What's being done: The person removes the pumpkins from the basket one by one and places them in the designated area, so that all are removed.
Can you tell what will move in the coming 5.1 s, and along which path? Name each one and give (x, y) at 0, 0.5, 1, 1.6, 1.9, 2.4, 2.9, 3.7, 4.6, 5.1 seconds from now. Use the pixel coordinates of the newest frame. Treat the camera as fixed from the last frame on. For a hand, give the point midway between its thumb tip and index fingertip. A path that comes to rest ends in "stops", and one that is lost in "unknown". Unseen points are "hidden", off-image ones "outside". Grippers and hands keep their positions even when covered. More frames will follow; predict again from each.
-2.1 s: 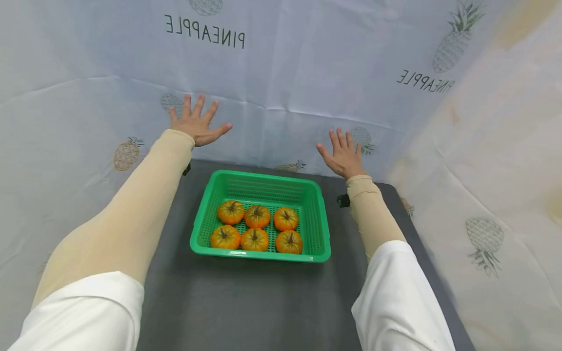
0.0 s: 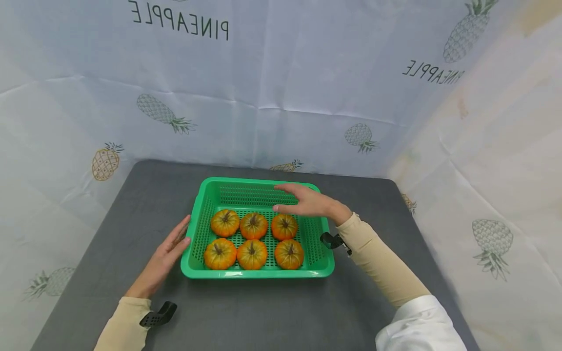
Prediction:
small orange pumpkin: (284, 227) (284, 227) (284, 227) (284, 227) (284, 227) (282, 227) (282, 227) (281, 227) (277, 217) (279, 211)

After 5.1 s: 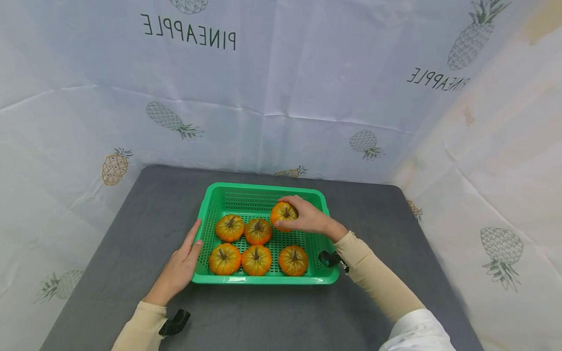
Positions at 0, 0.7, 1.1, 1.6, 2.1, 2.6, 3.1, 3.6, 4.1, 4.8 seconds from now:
small orange pumpkin: (284, 216) (289, 213) (294, 209) (298, 204) (308, 201) (312, 201) (318, 200) (324, 199) (330, 199) (338, 200)
right hand: (277, 214) (282, 209) (287, 204) (292, 200) (301, 196) (306, 195) (311, 194) (318, 193) (325, 193) (334, 193)

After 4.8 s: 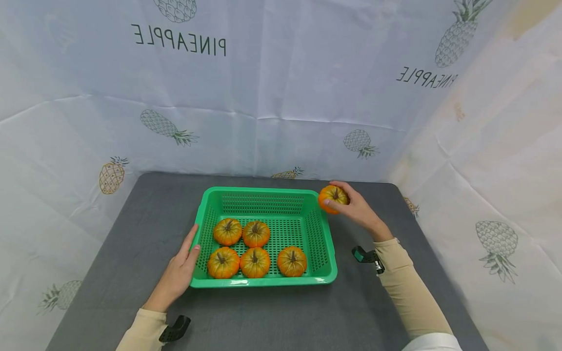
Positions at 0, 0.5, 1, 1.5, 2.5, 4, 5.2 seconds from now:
small orange pumpkin: (333, 199) (338, 201) (340, 203) (339, 205) (339, 211) (335, 219) (335, 222)
right hand: (329, 193) (333, 195) (337, 197) (337, 199) (336, 205) (333, 214) (334, 217)

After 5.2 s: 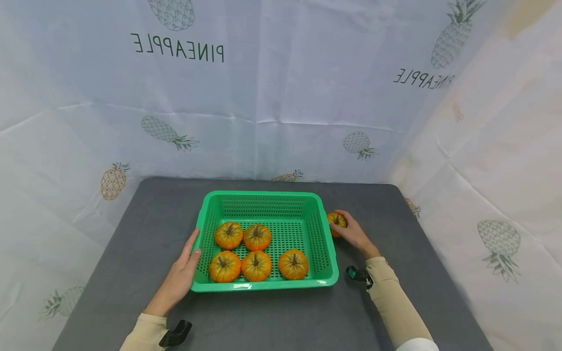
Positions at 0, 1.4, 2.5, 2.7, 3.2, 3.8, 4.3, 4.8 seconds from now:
right hand: (334, 219) (334, 220) (336, 218) (337, 216) (339, 206) (330, 198) (319, 191) (308, 189)

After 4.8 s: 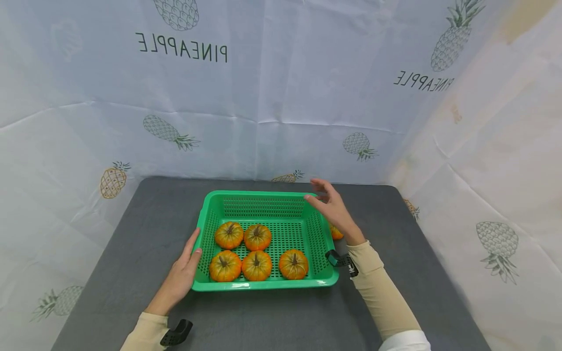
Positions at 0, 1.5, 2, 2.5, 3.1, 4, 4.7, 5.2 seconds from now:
right hand: (309, 189) (275, 189) (265, 196) (258, 204) (254, 216) (248, 233) (249, 241) (251, 238)

